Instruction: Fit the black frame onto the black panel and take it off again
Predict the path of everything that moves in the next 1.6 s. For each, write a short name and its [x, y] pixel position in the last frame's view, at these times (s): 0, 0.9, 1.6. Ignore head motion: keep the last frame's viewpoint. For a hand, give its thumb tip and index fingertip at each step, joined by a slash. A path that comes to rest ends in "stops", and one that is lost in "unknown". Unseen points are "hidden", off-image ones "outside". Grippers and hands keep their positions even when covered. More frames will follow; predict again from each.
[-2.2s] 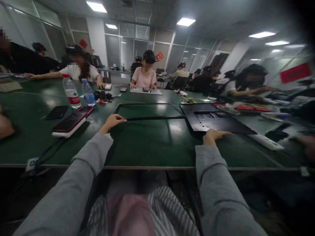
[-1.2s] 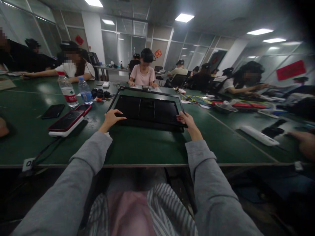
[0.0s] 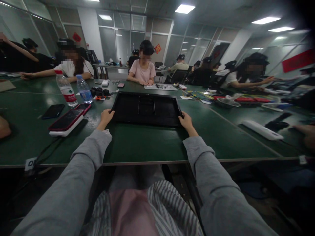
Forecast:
black rectangular frame: [146, 109] [146, 111] [172, 108]
black panel: [146, 109] [146, 112] [172, 109]
right hand: [177, 116]/[178, 112] [178, 116]/[178, 113] [195, 116]/[198, 113]

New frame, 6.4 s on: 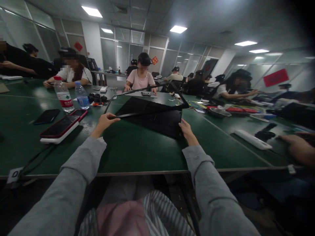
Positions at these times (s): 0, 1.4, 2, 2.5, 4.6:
black rectangular frame: [149, 100] [144, 115] [143, 117] [143, 117] [219, 120]
black panel: [154, 117] [144, 116] [143, 117] [143, 118] [211, 123]
right hand: [180, 118]/[180, 115] [172, 122]/[172, 118] [173, 123]/[173, 119] [173, 123]/[173, 119] [216, 134]/[237, 129]

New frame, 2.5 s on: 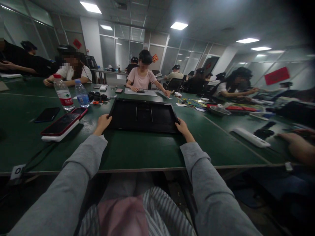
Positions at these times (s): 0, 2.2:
black rectangular frame: [143, 115] [219, 118]
black panel: [143, 116] [211, 121]
left hand: [111, 117]/[112, 116] [105, 113]/[105, 112]
right hand: [173, 121]/[173, 117] [216, 132]/[237, 127]

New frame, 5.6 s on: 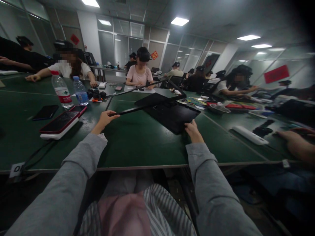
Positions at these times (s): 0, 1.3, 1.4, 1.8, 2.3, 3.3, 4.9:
black rectangular frame: [147, 97] [144, 113] [143, 113] [142, 113] [142, 113] [146, 116] hidden
black panel: [168, 112] [144, 114] [143, 113] [142, 114] [142, 114] [146, 117] [204, 118]
left hand: [122, 115]/[116, 114] [119, 116]/[115, 114] [115, 115]/[112, 113] [109, 116]/[109, 113] [111, 116]/[110, 114] [101, 110]/[95, 104] [105, 114]/[107, 112]
right hand: [182, 119]/[188, 112] [175, 122]/[174, 118] [175, 122]/[173, 118] [174, 121]/[174, 117] [173, 121]/[175, 116] [177, 119]/[178, 114] unknown

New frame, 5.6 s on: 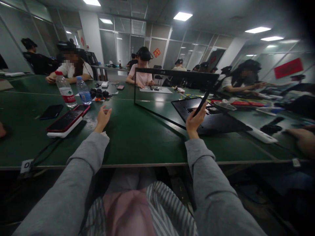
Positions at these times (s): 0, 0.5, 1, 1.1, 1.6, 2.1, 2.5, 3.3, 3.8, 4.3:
black rectangular frame: hidden [144, 111] [145, 115] [145, 116] [146, 115] [146, 115] [147, 112] [150, 101] [152, 100] [149, 108]
black panel: [209, 116] [209, 116] [209, 116] [209, 116] [209, 116] [209, 116] [209, 116] [204, 113] [160, 112] [149, 112]
left hand: [110, 110]/[106, 106] [115, 109]/[112, 111] [113, 118]/[115, 114] [113, 119]/[116, 114] [121, 118]/[119, 113] [130, 125]/[125, 123] [128, 122]/[124, 121] [127, 116]/[122, 116] [127, 115]/[122, 115] [127, 119]/[123, 117]

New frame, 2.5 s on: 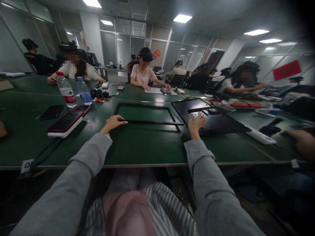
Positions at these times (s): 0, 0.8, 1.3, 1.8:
black rectangular frame: [148, 113] [151, 101] [152, 100] [150, 108]
black panel: [208, 116] [203, 113] [160, 112] [150, 112]
left hand: [128, 122]/[124, 121] [127, 116]/[122, 117] [127, 115]/[122, 115] [127, 119]/[123, 117]
right hand: [192, 120]/[197, 113] [202, 125]/[218, 124] [181, 118]/[184, 112] [184, 113]/[184, 112]

